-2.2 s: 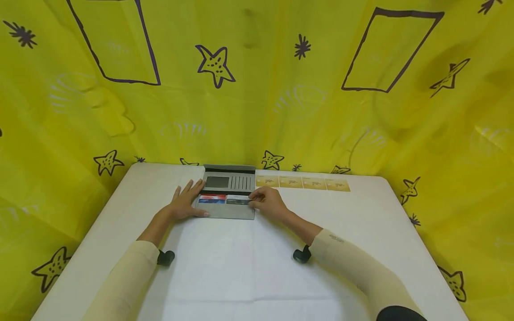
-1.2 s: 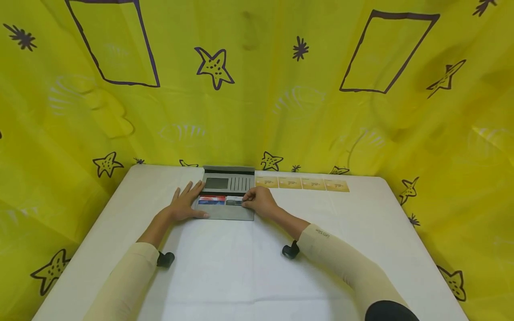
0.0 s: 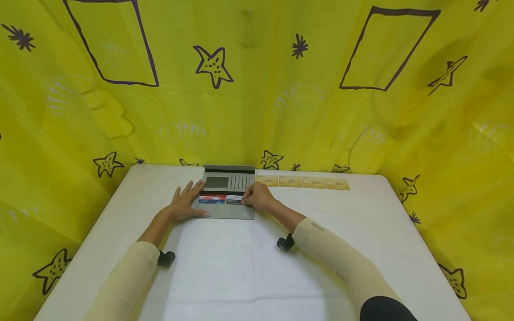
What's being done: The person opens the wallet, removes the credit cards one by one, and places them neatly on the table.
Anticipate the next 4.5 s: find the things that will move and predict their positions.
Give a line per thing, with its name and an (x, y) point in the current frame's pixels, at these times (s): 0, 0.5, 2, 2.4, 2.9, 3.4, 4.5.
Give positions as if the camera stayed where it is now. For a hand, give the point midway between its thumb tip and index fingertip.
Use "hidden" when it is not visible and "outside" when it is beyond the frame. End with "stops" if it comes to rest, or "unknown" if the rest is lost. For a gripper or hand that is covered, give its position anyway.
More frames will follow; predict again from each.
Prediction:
black VIP card: (236, 202) (236, 201) (240, 195) (241, 196) (242, 194) (247, 193) (263, 193)
right hand: (247, 203) (247, 203) (248, 190) (247, 196) (250, 197) (255, 195) (271, 194)

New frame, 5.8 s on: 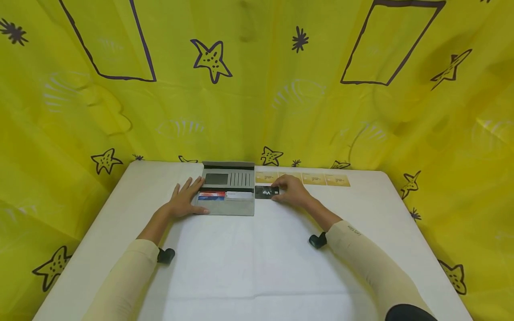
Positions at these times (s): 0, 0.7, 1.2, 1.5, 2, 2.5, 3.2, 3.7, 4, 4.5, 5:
right hand: (276, 194) (276, 192) (277, 192) (276, 192) (276, 192) (273, 189) (261, 190) (252, 195) stops

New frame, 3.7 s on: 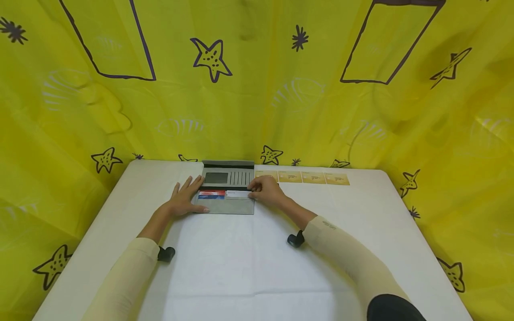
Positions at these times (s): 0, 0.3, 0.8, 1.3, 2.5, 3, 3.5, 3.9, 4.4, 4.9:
right hand: (252, 193) (252, 194) (250, 194) (250, 194) (249, 193) (250, 189) (250, 183) (248, 184) (249, 190) (252, 185)

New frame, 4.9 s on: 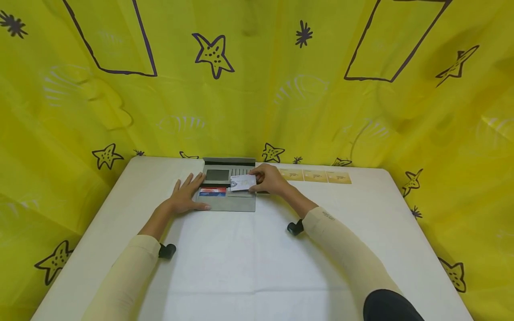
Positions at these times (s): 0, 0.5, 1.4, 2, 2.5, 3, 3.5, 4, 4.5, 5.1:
silver-white card with diamond logo: (243, 183) (249, 182) (260, 182) (269, 183) (278, 184) (285, 186) (292, 187) stops
right hand: (253, 183) (259, 182) (271, 183) (279, 184) (288, 186) (296, 187) (302, 188) (305, 190) stops

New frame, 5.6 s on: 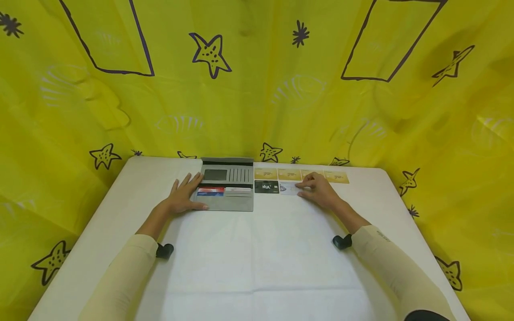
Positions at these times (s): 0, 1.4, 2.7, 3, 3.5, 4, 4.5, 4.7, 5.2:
right hand: (302, 190) (301, 189) (277, 186) (269, 186) (258, 186) (251, 187) (247, 189) stops

